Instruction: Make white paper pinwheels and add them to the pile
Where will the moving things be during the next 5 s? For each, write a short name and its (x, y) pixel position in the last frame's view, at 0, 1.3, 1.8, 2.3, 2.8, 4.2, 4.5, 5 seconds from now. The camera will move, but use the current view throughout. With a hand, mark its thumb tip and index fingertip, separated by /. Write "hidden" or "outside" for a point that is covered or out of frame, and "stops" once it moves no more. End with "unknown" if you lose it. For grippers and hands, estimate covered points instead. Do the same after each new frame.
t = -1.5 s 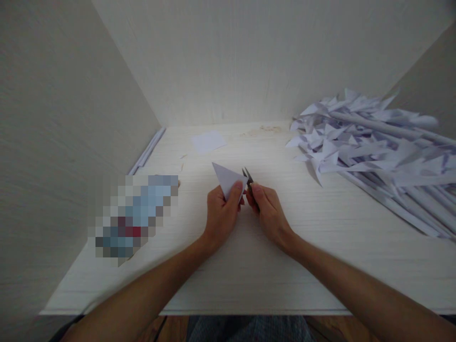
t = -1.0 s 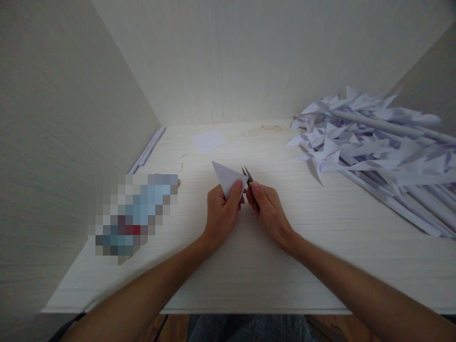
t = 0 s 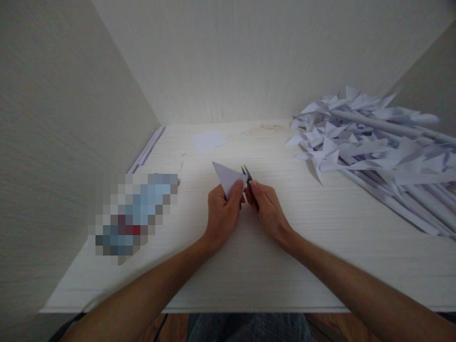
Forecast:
creased white paper square: (228, 176) (228, 176) (227, 176) (228, 176) (229, 177) (240, 180) (245, 183) (246, 179)
small metal thread snips: (250, 181) (250, 181) (250, 182) (250, 182) (250, 183) (263, 170) (265, 168) (271, 168)
left hand: (242, 179)/(244, 197) (242, 179)/(244, 197) (242, 179)/(244, 197) (242, 179)/(244, 197) (242, 179)/(244, 198) (233, 170)/(247, 194) (245, 186)/(247, 189) (236, 174)/(238, 180)
right hand: (252, 177)/(251, 204) (252, 176)/(252, 204) (252, 177)/(253, 205) (251, 178)/(252, 205) (250, 179)/(254, 204) (246, 181)/(248, 180) (248, 188)/(251, 180) (251, 173)/(260, 182)

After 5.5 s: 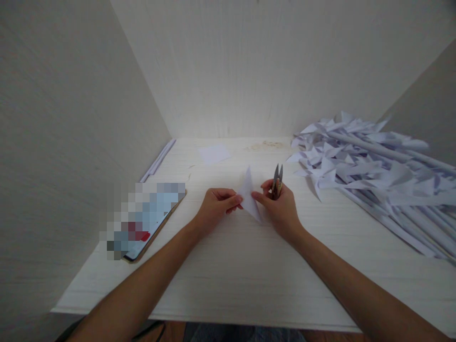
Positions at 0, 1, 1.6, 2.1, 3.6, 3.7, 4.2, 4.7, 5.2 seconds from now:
creased white paper square: (249, 194) (248, 213) (247, 217) (247, 197) (245, 178) (244, 182) (233, 164) (238, 145) (233, 143)
small metal thread snips: (276, 184) (261, 193) (263, 192) (261, 193) (291, 177) (286, 180) (283, 176) (263, 183) (260, 186)
left hand: (244, 196)/(240, 207) (251, 215)/(235, 216) (250, 210)/(235, 213) (254, 203)/(245, 206) unknown
right hand: (251, 192)/(261, 190) (246, 221)/(251, 214) (243, 211)/(245, 209) (243, 206)/(253, 207) (262, 187)/(268, 185) (262, 189)/(266, 185) (281, 169)/(271, 179) (264, 177)/(253, 186) (260, 182)/(252, 194)

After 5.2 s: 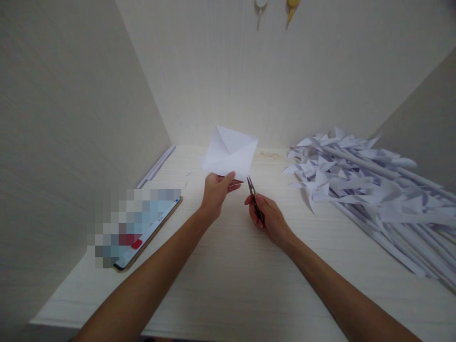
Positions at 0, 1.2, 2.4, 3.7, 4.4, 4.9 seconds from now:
creased white paper square: (229, 154) (234, 160) (243, 169) (245, 170) (215, 162) (224, 160)
left hand: (237, 173)/(239, 174) (241, 178)/(242, 181) (248, 188)/(247, 194) (244, 185)/(238, 186) (235, 177)/(233, 176) (239, 182)/(239, 183)

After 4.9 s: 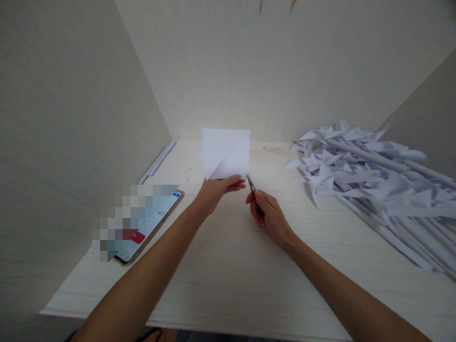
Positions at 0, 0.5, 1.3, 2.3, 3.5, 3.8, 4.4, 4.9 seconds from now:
creased white paper square: (226, 154) (232, 157) (233, 157) (243, 168) (232, 154) (232, 154) (232, 154) (234, 159)
left hand: (241, 176)/(241, 178) (246, 180)/(246, 179) (246, 181)/(246, 179) (252, 194)/(250, 191) (239, 173)/(235, 171) (242, 173)/(238, 172) (243, 173)/(239, 170) (245, 178)/(242, 170)

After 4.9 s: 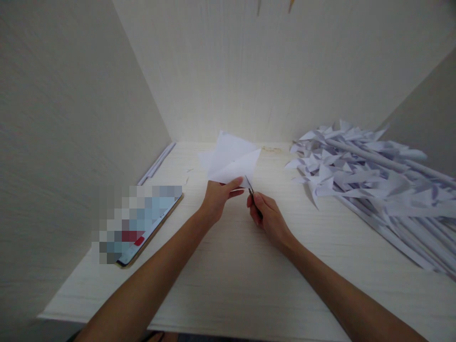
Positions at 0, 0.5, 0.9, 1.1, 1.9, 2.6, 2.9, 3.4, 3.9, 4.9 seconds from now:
creased white paper square: (233, 160) (239, 165) (241, 166) (241, 166) (243, 164) (233, 155) (237, 161) (238, 163) (243, 170) (243, 169)
left hand: (244, 178)/(241, 171) (248, 184)/(244, 171) (250, 186)/(247, 174) (251, 187)/(247, 175) (245, 182)/(240, 176) (242, 172)/(238, 174) (245, 177)/(243, 178) (247, 178)/(244, 180) (252, 185)/(247, 185) (251, 184)/(246, 183)

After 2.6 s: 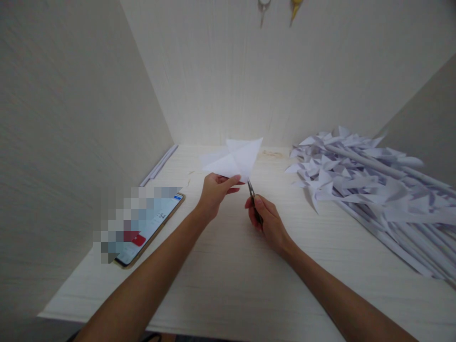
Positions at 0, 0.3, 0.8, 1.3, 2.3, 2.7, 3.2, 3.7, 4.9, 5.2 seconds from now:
creased white paper square: (235, 159) (239, 164) (240, 166) (245, 174) (245, 172) (248, 174) (249, 176) (245, 172) (251, 180) (241, 176)
left hand: (243, 175)/(240, 177) (247, 180)/(245, 181) (249, 181)/(245, 183) (253, 188)/(248, 188) (252, 187)/(248, 186) (255, 192)/(251, 186) (252, 191)/(250, 187) (242, 179)/(239, 174) (250, 184)/(246, 182) (240, 179)/(234, 176)

